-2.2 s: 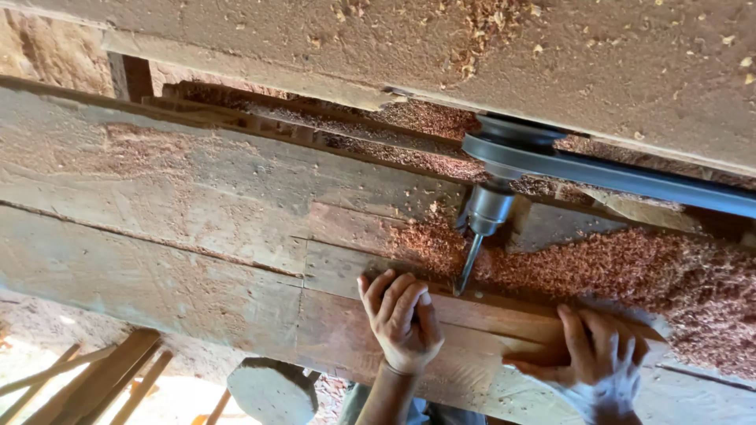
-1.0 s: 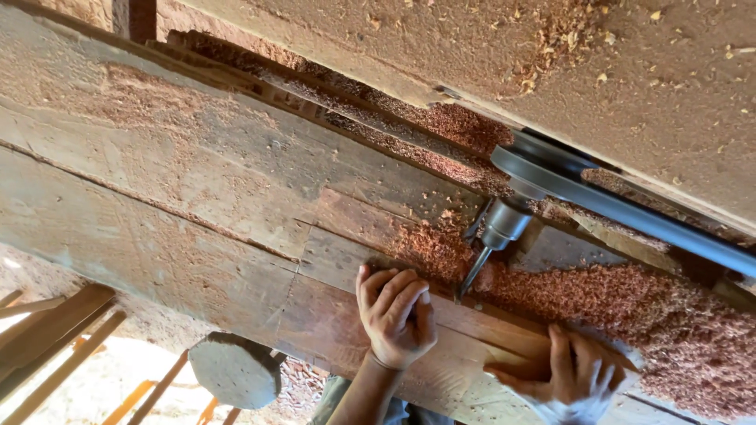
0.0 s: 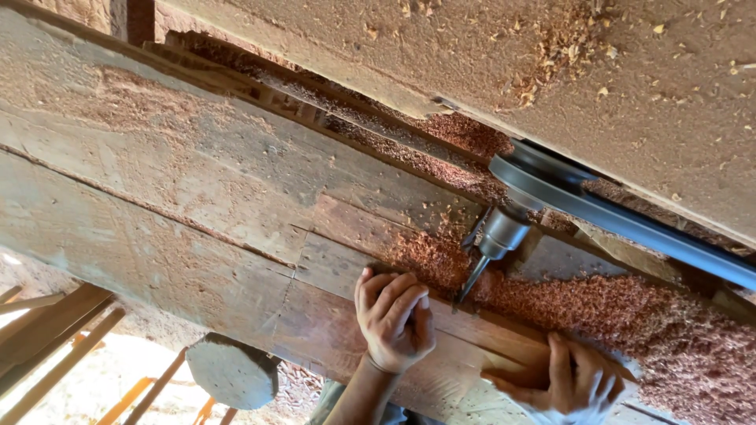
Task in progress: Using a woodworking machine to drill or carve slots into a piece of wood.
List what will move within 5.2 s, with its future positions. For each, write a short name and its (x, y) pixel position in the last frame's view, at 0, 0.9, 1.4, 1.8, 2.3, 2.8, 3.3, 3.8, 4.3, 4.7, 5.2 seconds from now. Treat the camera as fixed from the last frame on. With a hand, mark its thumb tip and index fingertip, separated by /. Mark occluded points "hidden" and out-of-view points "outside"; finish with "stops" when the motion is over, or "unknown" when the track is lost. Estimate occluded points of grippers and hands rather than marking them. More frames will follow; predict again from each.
reddish-brown wooden block: (501, 339) (504, 341) (498, 348) (504, 346) (508, 342) (513, 343) (514, 343) (515, 346) (517, 346) (510, 345) (504, 347)
left hand: (421, 296)/(427, 288) (422, 298)/(427, 290) (407, 314)/(414, 305) (413, 310)/(421, 304) (417, 304)/(427, 298) (419, 313)/(426, 304) (423, 305)/(432, 298) (430, 308)/(440, 302) (423, 307)/(433, 299) (419, 310)/(429, 300) (411, 312)/(419, 302)
right hand: (482, 373)/(556, 334) (480, 369)/(553, 336) (484, 374)/(538, 333) (485, 375)/(545, 337) (484, 370)/(547, 332) (491, 374)/(551, 329) (489, 371)/(548, 333) (493, 371)/(553, 335) (485, 372)/(552, 334) (483, 369)/(546, 331) (479, 374)/(539, 333)

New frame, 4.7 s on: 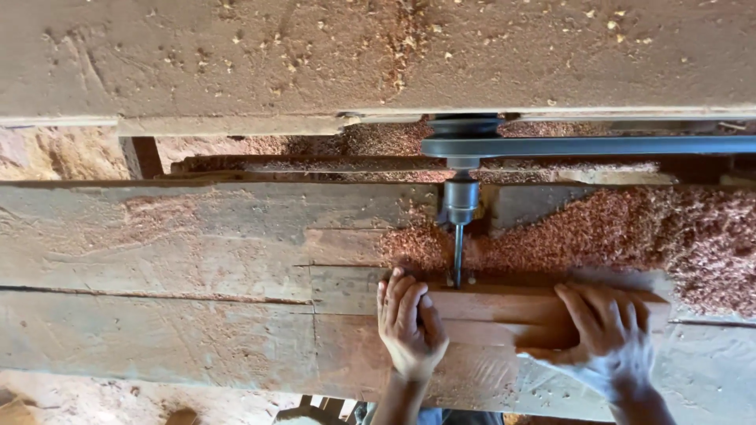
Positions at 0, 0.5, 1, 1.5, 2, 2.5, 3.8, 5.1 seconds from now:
reddish-brown wooden block: (527, 306) (522, 311) (514, 310) (510, 309) (509, 307) (510, 307) (504, 303) (502, 301)
left hand: (423, 300)/(428, 288) (417, 305)/(420, 294) (413, 303)/(414, 291) (412, 304)/(411, 289) (412, 302)/(411, 287) (411, 301)/(412, 285) stops
right hand: (521, 343)/(566, 284) (520, 349)/(560, 288) (506, 349)/(554, 290) (503, 350)/(556, 291) (504, 349)/(554, 289) (509, 348)/(561, 289) (513, 351)/(560, 286) (506, 338)/(559, 279)

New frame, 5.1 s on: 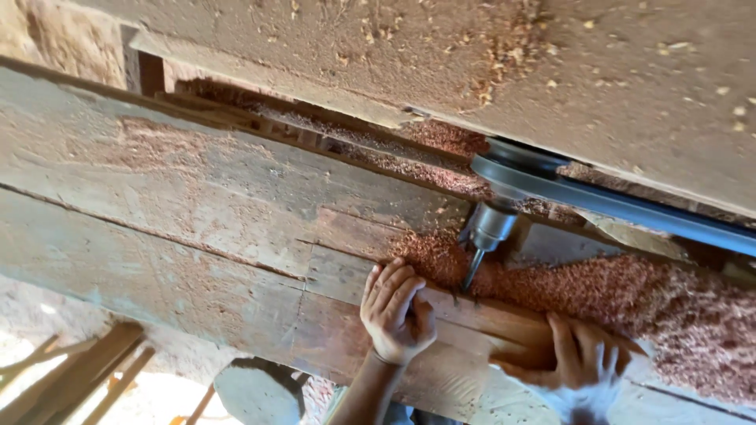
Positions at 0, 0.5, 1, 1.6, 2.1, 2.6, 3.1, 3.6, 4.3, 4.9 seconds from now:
reddish-brown wooden block: (506, 323) (506, 335) (515, 331) (520, 328) (525, 330) (528, 329) (521, 335) (506, 328) (506, 337) (490, 329)
left hand: (418, 298)/(423, 282) (408, 310)/(415, 297) (419, 307)/(425, 293) (427, 298)/(438, 283) (418, 305)/(434, 286) (422, 297)/(434, 283) (434, 303)/(439, 275) (423, 298)/(429, 286) (409, 333)/(419, 302) (421, 308)/(418, 291)
right hand: (492, 355)/(559, 314) (489, 366)/(550, 323) (493, 363)/(554, 321) (491, 360)/(560, 323) (501, 367)/(562, 318) (505, 359)/(563, 313) (509, 366)/(570, 332) (492, 365)/(555, 322) (519, 367)/(573, 332) (529, 334)/(550, 336)

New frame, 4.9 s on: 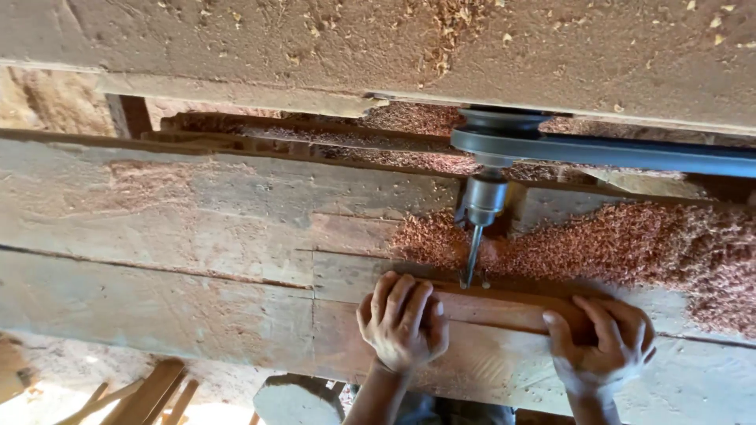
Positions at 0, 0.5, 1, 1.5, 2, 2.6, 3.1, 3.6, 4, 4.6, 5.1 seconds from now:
left hand: (434, 300)/(428, 283) (432, 308)/(425, 282) (424, 293)/(422, 278) (423, 293)/(424, 280) (421, 292)/(424, 279) (419, 291)/(429, 278) (423, 290)/(428, 276) (420, 291)/(429, 279) (422, 298)/(419, 282) (425, 296)/(421, 282) (426, 292)/(423, 279)

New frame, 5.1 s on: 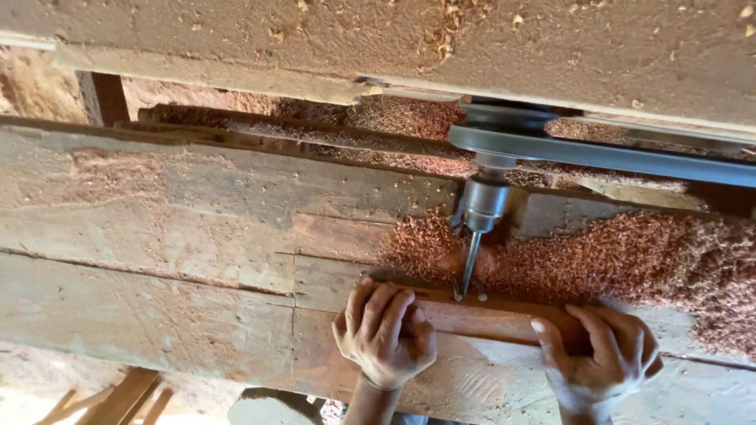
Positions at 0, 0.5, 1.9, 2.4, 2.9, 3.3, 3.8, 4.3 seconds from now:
left hand: (414, 307)/(411, 292) (412, 308)/(410, 289) (412, 300)/(415, 281) (413, 300)/(418, 281) (409, 303)/(410, 285) (406, 323)/(403, 303) (415, 311)/(410, 298) (416, 313)/(412, 295)

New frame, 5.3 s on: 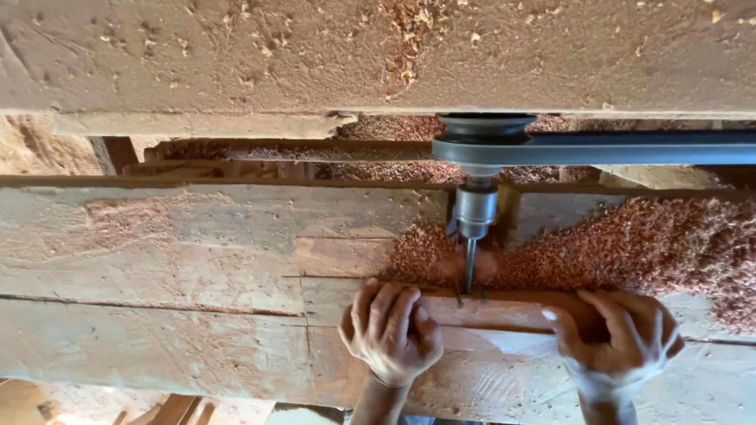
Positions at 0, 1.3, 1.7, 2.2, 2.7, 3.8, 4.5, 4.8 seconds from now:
reddish-brown wooden block: (508, 311) (497, 321) (495, 320) (494, 322) (494, 318) (495, 315) (500, 321) (496, 324)
left hand: (420, 305)/(418, 290) (429, 317)/(421, 301) (428, 315)/(421, 302) (424, 316)/(417, 296) (427, 311)/(421, 292) (425, 306)/(426, 291) (423, 317)/(419, 295) (424, 323)/(415, 303)
right hand: (556, 305)/(587, 295) (533, 320)/(574, 307) (531, 318)/(572, 305) (530, 322)/(573, 312) (532, 320)/(572, 314) (539, 318)/(577, 313) (538, 318)/(578, 307) (535, 319)/(573, 306)

